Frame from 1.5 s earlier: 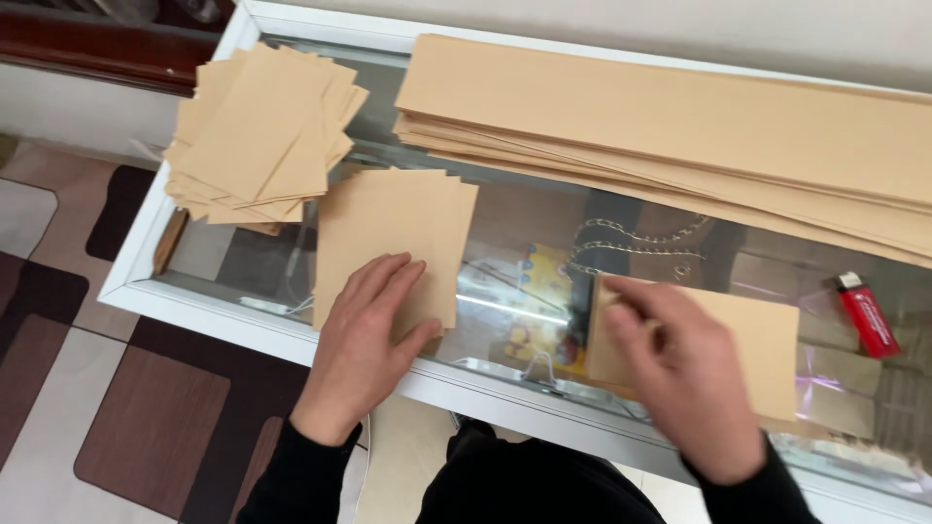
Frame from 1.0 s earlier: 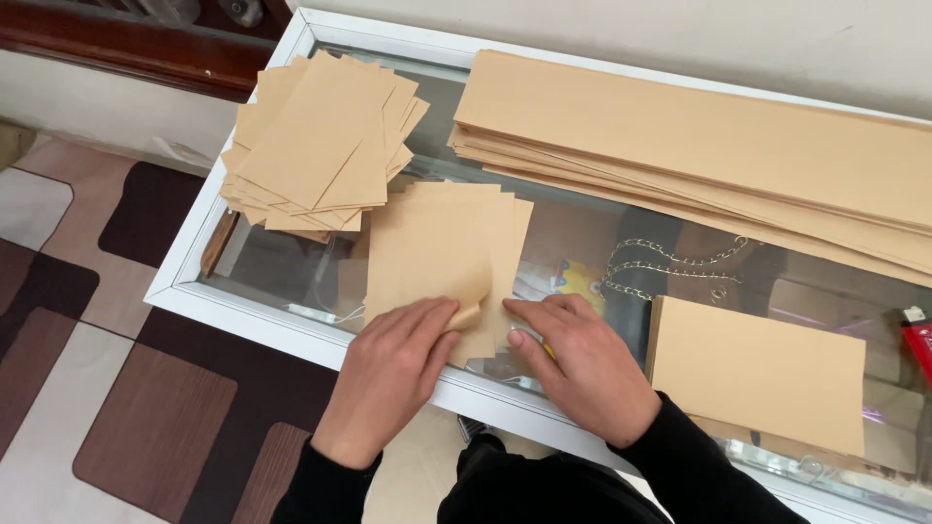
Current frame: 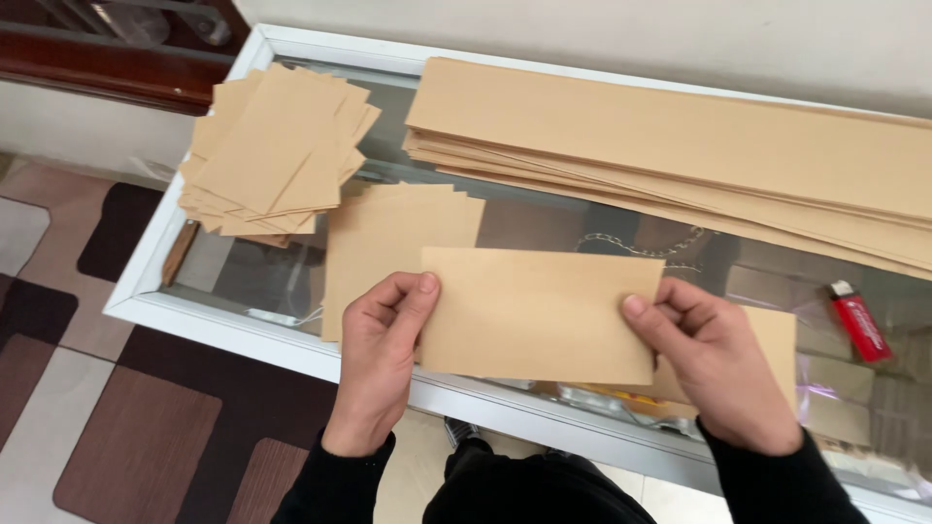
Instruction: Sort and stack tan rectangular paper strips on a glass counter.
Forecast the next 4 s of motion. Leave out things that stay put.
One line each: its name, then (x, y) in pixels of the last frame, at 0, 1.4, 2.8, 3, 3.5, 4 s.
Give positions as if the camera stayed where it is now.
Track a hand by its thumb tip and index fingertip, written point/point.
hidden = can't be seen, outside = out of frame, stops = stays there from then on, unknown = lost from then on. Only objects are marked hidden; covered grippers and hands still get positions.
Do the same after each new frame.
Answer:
tan rectangular paper sheet: (539, 316) (687, 355) stops
tan rectangular paper sheet: (400, 240) (400, 240) (400, 269) (398, 272) (389, 289) (429, 343)
left hand: (430, 281)/(442, 297) (605, 344)/(571, 355) (423, 358)/(404, 291) (422, 357)/(407, 297) (339, 338)/(356, 318) (340, 327)/(337, 344)
right hand: (630, 306)/(636, 329) (751, 362)/(780, 401) (494, 354)/(489, 304) (440, 374)/(445, 311) (503, 318)/(537, 256) (520, 322)/(540, 359)

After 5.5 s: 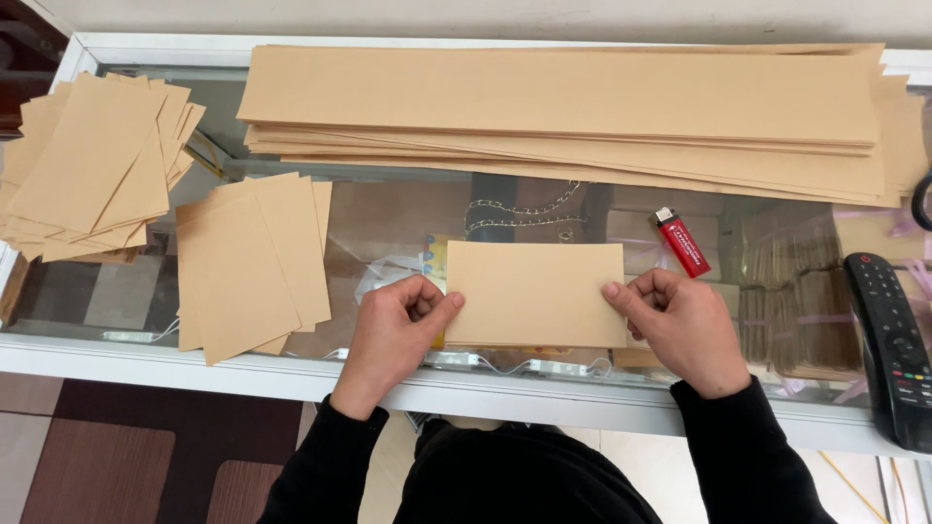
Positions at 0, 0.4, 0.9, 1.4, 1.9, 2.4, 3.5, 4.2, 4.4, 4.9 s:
tan rectangular paper sheet: (240, 272) (240, 272) (240, 272) (229, 275) (216, 277) (190, 346) (535, 289) (539, 295) (536, 296) (530, 294)
left hand: (454, 300)/(443, 315) (456, 301)/(439, 315) (465, 322)/(444, 289) (294, 333)/(265, 281) (264, 348)/(252, 295) (87, 356)/(101, 341) (458, 294)/(435, 317) (467, 301)/(438, 321) (470, 304)/(437, 323) (462, 328)/(450, 299)
right hand: (611, 289)/(625, 312) (612, 290)/(630, 303) (617, 312)/(623, 286) (484, 277)/(479, 247) (298, 319)/(301, 282) (328, 259)/(334, 223) (620, 283)/(644, 314) (616, 290)/(643, 321) (615, 291)/(650, 320) (627, 311)/(627, 291)

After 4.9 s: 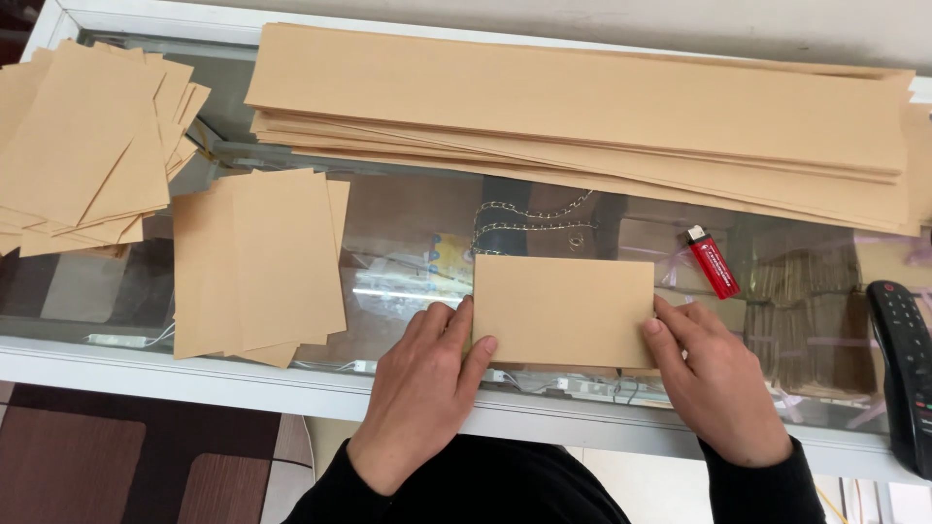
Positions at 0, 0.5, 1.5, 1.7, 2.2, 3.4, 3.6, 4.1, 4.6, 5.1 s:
tan rectangular paper sheet: (564, 310) (538, 322) (538, 322) (538, 322) (538, 322) hidden hidden hidden hidden hidden
tan rectangular paper sheet: (287, 258) (267, 273) (259, 308) (267, 296) (405, 305) (570, 313) (570, 313) (563, 313) stops
tan rectangular paper sheet: hidden hidden hidden hidden hidden (296, 272) (296, 272) (296, 272) (286, 278) (278, 277)
left hand: (489, 342)/(473, 310) (306, 340)/(279, 285) (142, 340)/(137, 321) (167, 332)/(165, 312) (310, 302)/(309, 313) (488, 318)/(457, 340) (490, 318)/(458, 339) (442, 315)/(429, 326) (343, 340)/(291, 281) (294, 354)/(255, 282)
right hand: (652, 327)/(649, 305) (554, 284)/(539, 248) (446, 234)/(390, 209) (375, 275)/(369, 259) (516, 277)/(526, 306) (642, 310)/(656, 338) (640, 310)/(658, 338) (680, 291)/(689, 317) (400, 305)/(405, 301) (335, 315)/(344, 282)

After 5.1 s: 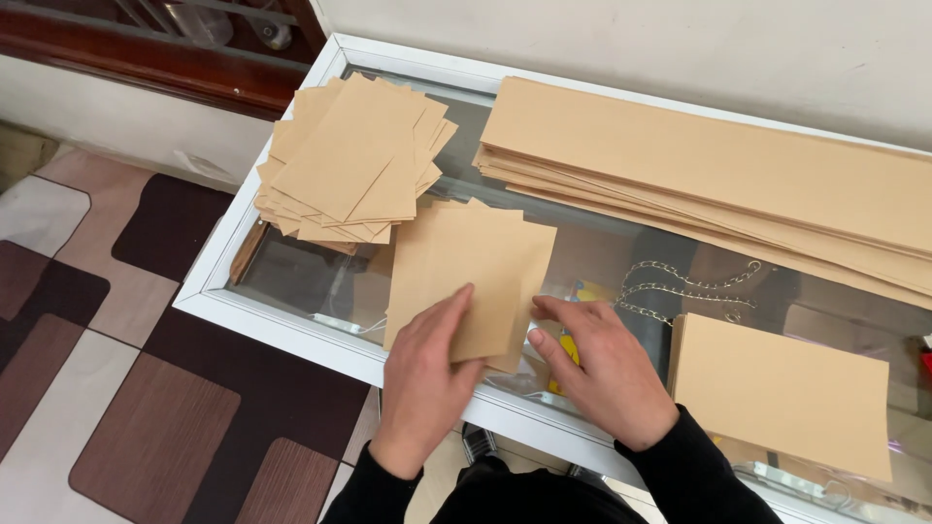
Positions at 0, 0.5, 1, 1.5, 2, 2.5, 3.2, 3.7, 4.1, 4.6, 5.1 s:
tan rectangular paper sheet: (484, 288) (503, 319) (629, 332) (775, 385) (768, 396) (760, 398) (775, 406) stops
tan rectangular paper sheet: hidden hidden hidden (481, 289) (481, 289) (481, 289) (481, 289) (489, 300) (456, 276) stops
left hand: (480, 360)/(469, 288) (446, 317)/(454, 309) (534, 323)/(523, 361) (679, 369)/(651, 383) (677, 377)/(646, 388) (678, 381)/(649, 373) (598, 378)/(587, 328) (512, 367)/(486, 303) (490, 352)/(471, 291) (468, 343)/(450, 291) (475, 346)/(455, 296)
right hand: (535, 335)/(535, 306) (578, 322)/(566, 282) (721, 337)/(702, 348) (859, 400)/(881, 440) (839, 414)/(864, 456) (824, 417)/(863, 445) (870, 384)/(883, 365) (575, 354)/(580, 316) outside outside outside

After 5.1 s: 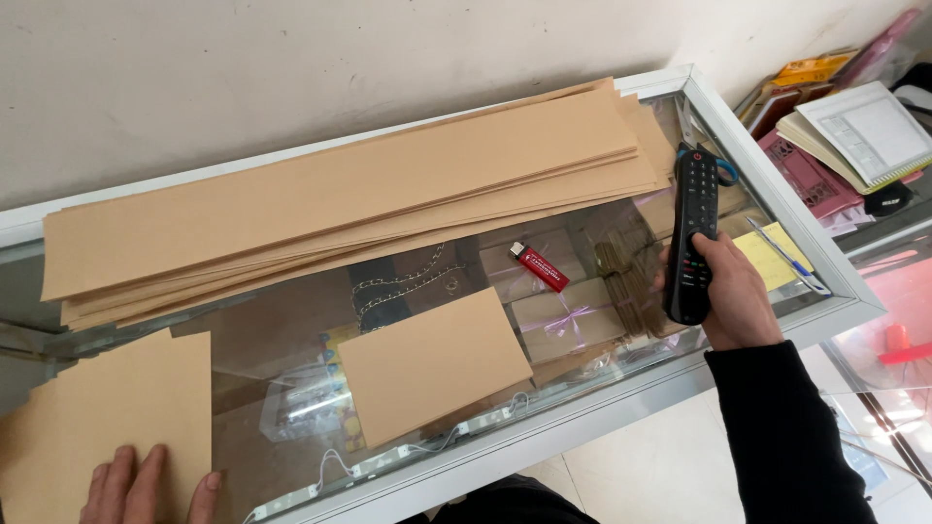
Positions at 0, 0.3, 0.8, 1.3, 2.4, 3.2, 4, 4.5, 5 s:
tan rectangular paper sheet: (150, 425) (150, 425) (191, 417) (292, 399) (422, 342) (446, 353) (440, 355) (429, 360) (429, 360)
tan rectangular paper sheet: hidden hidden hidden (143, 424) (143, 424) (143, 424) (143, 424) (143, 424) (135, 443)
black remote control: (693, 236) (686, 241) (629, 243) hidden (615, 278) stops
left hand: (217, 476)/(157, 448) (226, 474)/(162, 447) (187, 488)/(158, 452) (114, 468)/(178, 418) (345, 385)/(324, 424) (382, 389)/(354, 426) (388, 409)/(344, 371) (316, 432)/(293, 382) (220, 510)/(154, 465)
right hand: (699, 237)/(685, 241) (665, 242)/(688, 233) (619, 270)/(634, 242) (557, 256)/(541, 233) (493, 301)/(516, 324) (509, 317)/(534, 332) (515, 335)/(506, 307) (527, 313)/(520, 291) (251, 450)/(242, 420)

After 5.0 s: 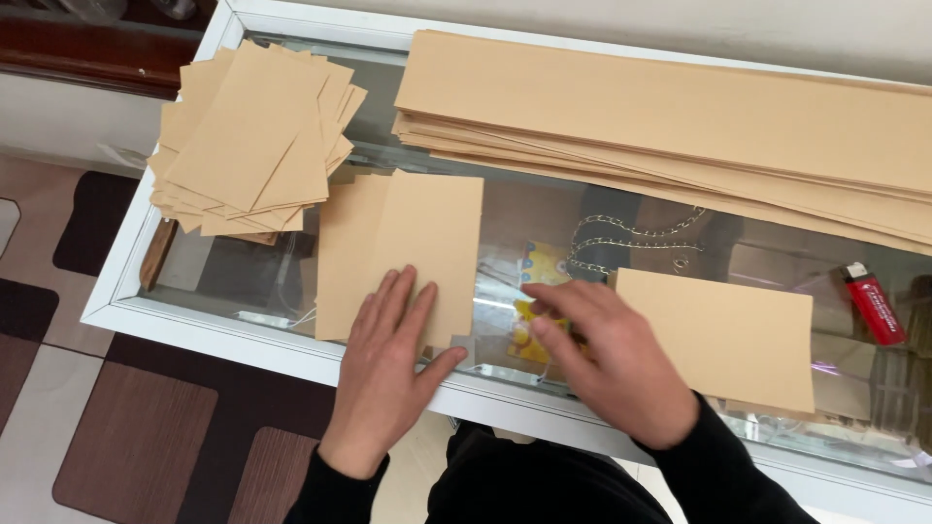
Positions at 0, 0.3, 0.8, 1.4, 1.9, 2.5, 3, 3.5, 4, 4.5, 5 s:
tan rectangular paper sheet: (430, 259) (439, 271) (423, 260) (499, 314) (699, 308) (730, 339) (729, 343) (734, 342) (753, 348) stops
left hand: (463, 350)/(433, 284) (460, 342)/(434, 293) (448, 324)/(421, 267) (343, 313)/(422, 270) (575, 306)/(572, 315) (623, 330)/(604, 350) (621, 335)/(596, 351) (624, 342)/(598, 307) (608, 346)/(590, 290) (465, 348)/(427, 283) (409, 333)/(388, 276)
right hand: (536, 323)/(525, 291) (501, 320)/(497, 291) (491, 300)/(495, 268) (577, 293)/(556, 280) (795, 315)/(782, 329) (797, 347)/(817, 383) (788, 348)/(814, 388) (830, 361)/(800, 346) (859, 361)/(843, 338) (644, 328)/(632, 293) (530, 310)/(565, 222)

